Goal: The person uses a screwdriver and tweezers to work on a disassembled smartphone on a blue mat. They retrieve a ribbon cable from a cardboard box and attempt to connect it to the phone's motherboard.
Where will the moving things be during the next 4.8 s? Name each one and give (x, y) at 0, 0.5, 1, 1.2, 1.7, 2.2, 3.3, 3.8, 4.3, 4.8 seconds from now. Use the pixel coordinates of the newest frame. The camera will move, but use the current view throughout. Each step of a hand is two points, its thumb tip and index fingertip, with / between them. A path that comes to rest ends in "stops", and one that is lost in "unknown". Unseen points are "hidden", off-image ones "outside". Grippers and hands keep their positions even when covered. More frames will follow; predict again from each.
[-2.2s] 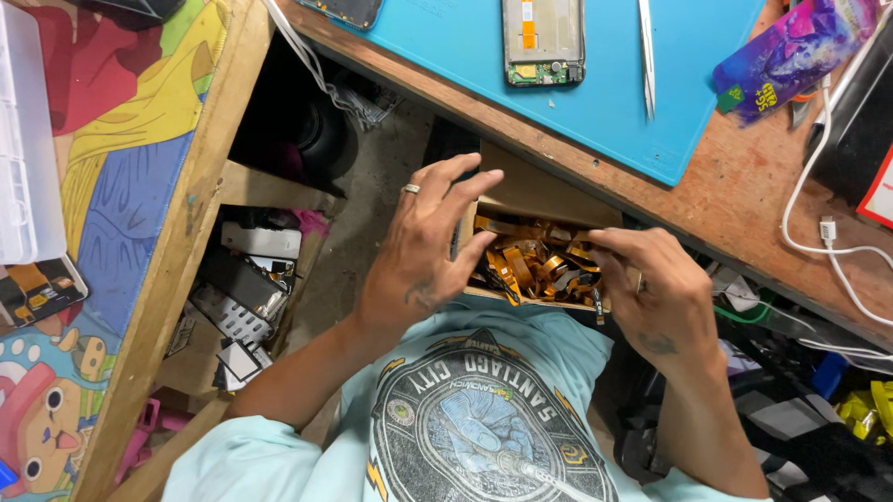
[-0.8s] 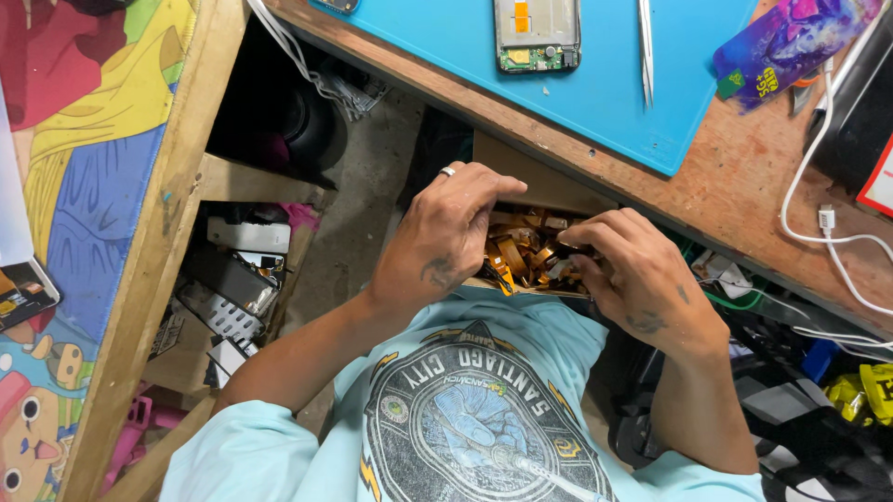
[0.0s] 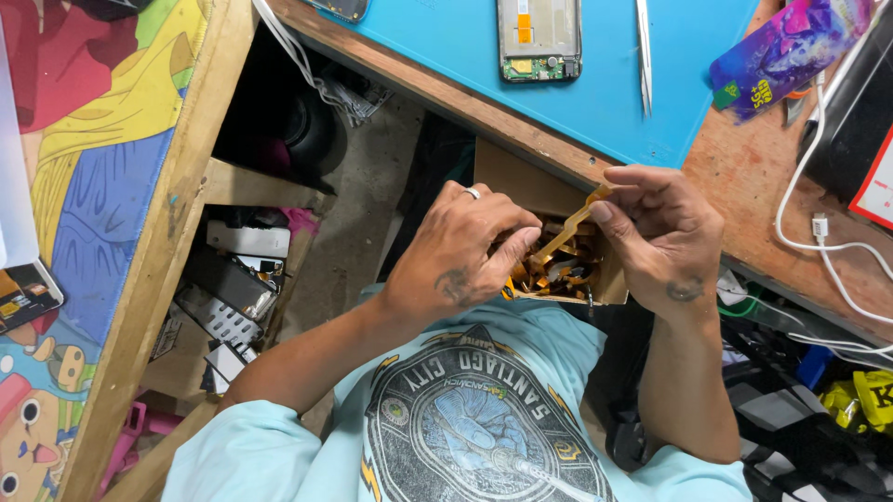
thin amber ribbon cable: hidden hidden hidden hidden hidden hidden (558, 220) (541, 243) (581, 228) (559, 256)
left hand: (537, 238)/(531, 232) (533, 251)/(524, 243) (515, 254)/(503, 247) (514, 257)/(504, 248) (512, 248)/(506, 242) (519, 254)/(518, 235) (520, 250)/(516, 250) (510, 235)/(512, 231) (510, 252)/(510, 232) (508, 268)/(525, 229)
right hand: (598, 207)/(614, 176) (584, 214)/(591, 186) (577, 268)/(576, 244) (589, 256)/(590, 230) (558, 269)/(542, 252) (575, 248)/(573, 227) (543, 229)/(569, 233) (530, 254)/(540, 236) (568, 235)/(575, 216) (573, 266)/(576, 257)

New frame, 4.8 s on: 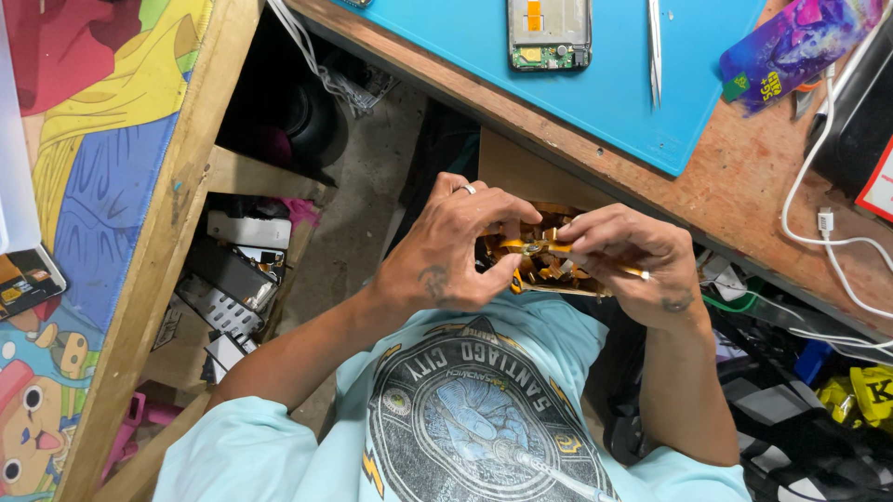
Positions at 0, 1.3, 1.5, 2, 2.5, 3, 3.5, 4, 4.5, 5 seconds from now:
long orange ribbon cable: hidden hidden (578, 278) (567, 265) (554, 242) (549, 217) (557, 220) (567, 221) (577, 192) (626, 5)
thin amber ribbon cable: (565, 250) (538, 180) stops
left hand: (512, 261)/(530, 222) (513, 239)/(509, 227) (513, 238)/(510, 228) (530, 228)/(535, 215) (525, 245)/(509, 258) (506, 233)/(501, 253) (509, 225)/(513, 251) (522, 244)/(517, 249) (542, 232)/(529, 239) (597, 84)/(587, 77)
right hand: (578, 260)/(580, 251) (596, 286)/(594, 274) (593, 292)/(596, 282) (633, 237)/(619, 229) (592, 256)/(600, 226) (610, 211)/(607, 187) (582, 212)/(598, 191) (589, 207)/(606, 189) (615, 153)/(615, 144) outside

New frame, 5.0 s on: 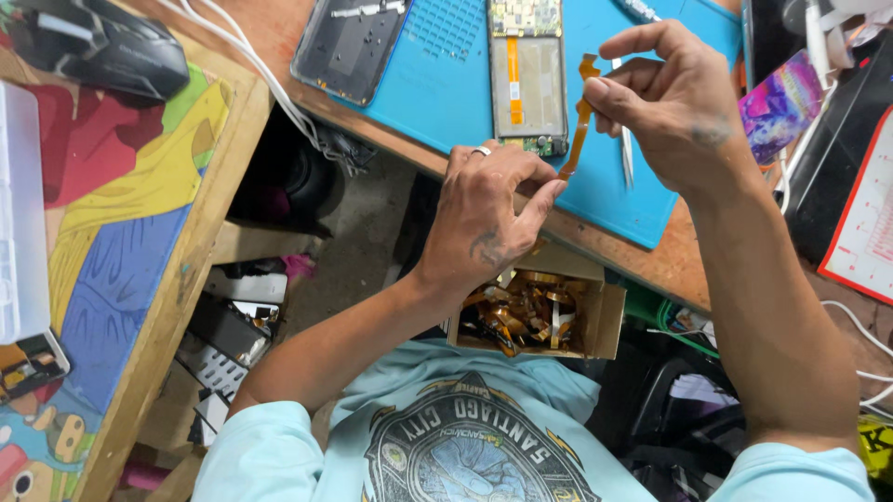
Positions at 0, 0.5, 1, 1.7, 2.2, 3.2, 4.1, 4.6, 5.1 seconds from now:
cardboard box of ribbon cables: (537, 307) (537, 307) (537, 307) (537, 307) (525, 324) (396, 376) (183, 479) stops
long orange ribbon cable: (582, 123) (584, 104) (599, 91) (582, 107) stops
left hand: (563, 190)/(554, 183) (560, 164)/(553, 159) (563, 162)/(543, 166) (447, 276)/(438, 253) (469, 286)/(462, 253) (334, 409)/(324, 379) (127, 497)/outside (80, 484)/(59, 491) (79, 484)/(63, 488)
right hand: (594, 84)/(607, 54) (608, 58)/(610, 29) (613, 66)/(627, 47) (685, 248)/(693, 231) (594, 364)/(602, 305) (429, 327)/(428, 305) (296, 388)/(278, 369) (340, 362)/(330, 348) (350, 370)/(340, 350)

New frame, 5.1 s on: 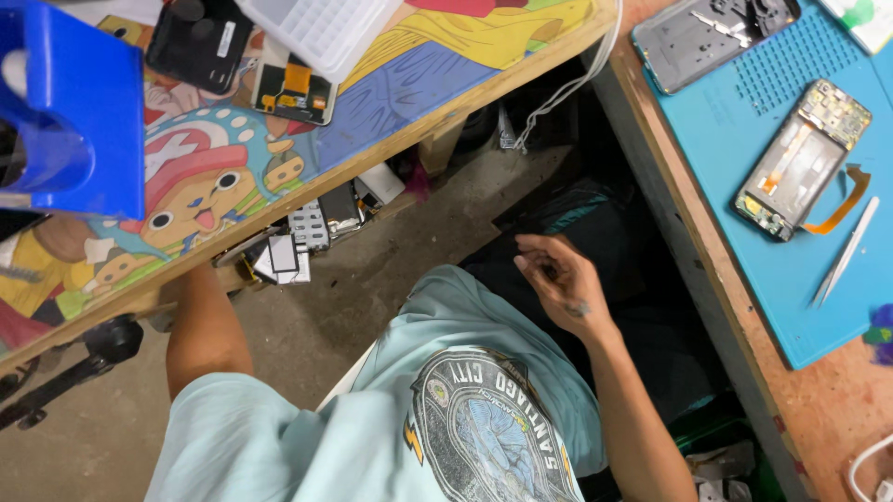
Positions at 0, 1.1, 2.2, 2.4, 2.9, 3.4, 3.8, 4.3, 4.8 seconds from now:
long orange ribbon cable: (848, 204) hidden (839, 208) (839, 210) (833, 195) (834, 201) (830, 200) (833, 196) (842, 198)
left hand: (177, 196)/(162, 189) outside (880, 199)/outside (867, 198)/outside (863, 199)/outside (872, 190)/outside (877, 180)/outside (864, 179)/outside (871, 186)/outside
right hand: (518, 263)/(518, 241) outside outside outside outside outside outside outside outside

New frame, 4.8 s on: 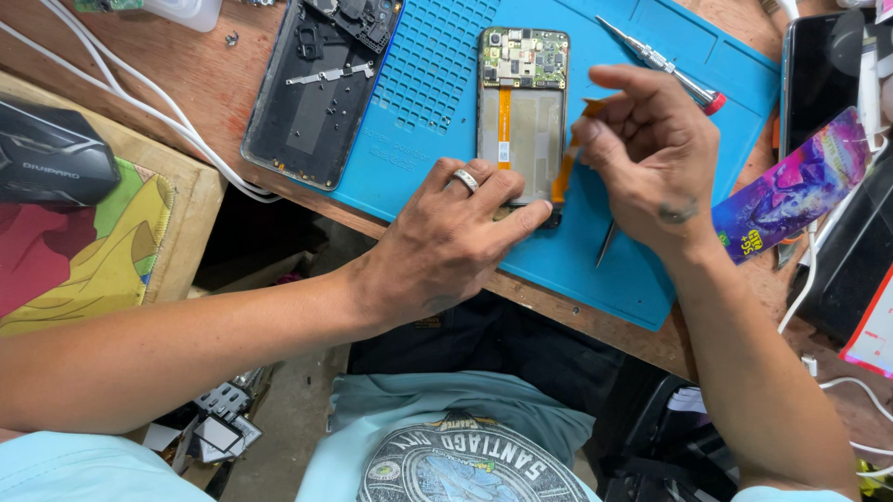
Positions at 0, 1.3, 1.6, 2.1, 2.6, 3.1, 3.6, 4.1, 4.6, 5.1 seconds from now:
long orange ribbon cable: (569, 159) (587, 147) (587, 169) (576, 175) (575, 176) (576, 174) (574, 173) (551, 157) (546, 153) (548, 147)
left hand: (509, 232)/(542, 204) (520, 197)/(514, 190) (512, 214)/(515, 203) (513, 219)/(523, 203) (509, 219)/(517, 205) (510, 220)/(519, 204) (513, 222)/(533, 198) (499, 226)/(550, 197) stops
right hand: (584, 125)/(596, 91) (577, 170)/(580, 156) (560, 170)/(568, 159) (550, 174)/(559, 163) (548, 177)/(554, 163) (548, 178)/(556, 164) (549, 177)/(557, 163) (551, 148)/(566, 143) (548, 136)/(562, 123) (549, 118)/(560, 107)

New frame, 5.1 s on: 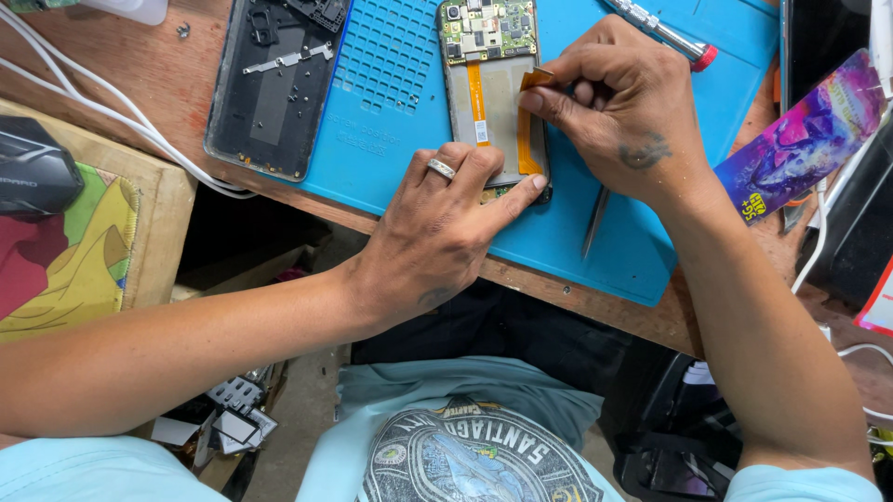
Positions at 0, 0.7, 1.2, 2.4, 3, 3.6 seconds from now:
long orange ribbon cable: (526, 125) (523, 129) (592, 84) (567, 92) (558, 91) (548, 89)
left hand: (486, 214)/(535, 177) (482, 221)/(532, 182) (487, 225)/(507, 203) outside (565, 179)/(567, 106) (523, 164)/(505, 154)
right hand: (526, 95)/(537, 82) (524, 105)/(537, 97) (612, 58)/(604, 53) (580, 66)/(585, 59) (564, 123)/(567, 98) (567, 42)/(575, 6)

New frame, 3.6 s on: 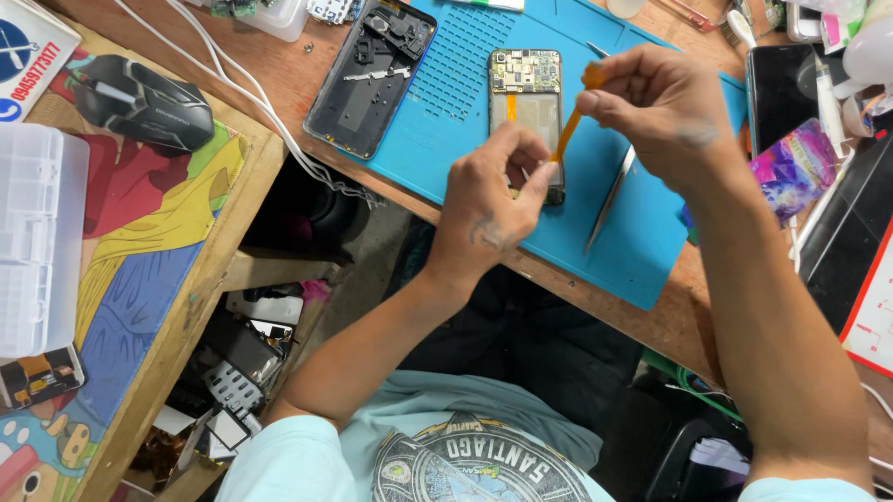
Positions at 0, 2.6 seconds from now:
left hand: (553, 168)/(542, 159) (167, 406)/(134, 424)

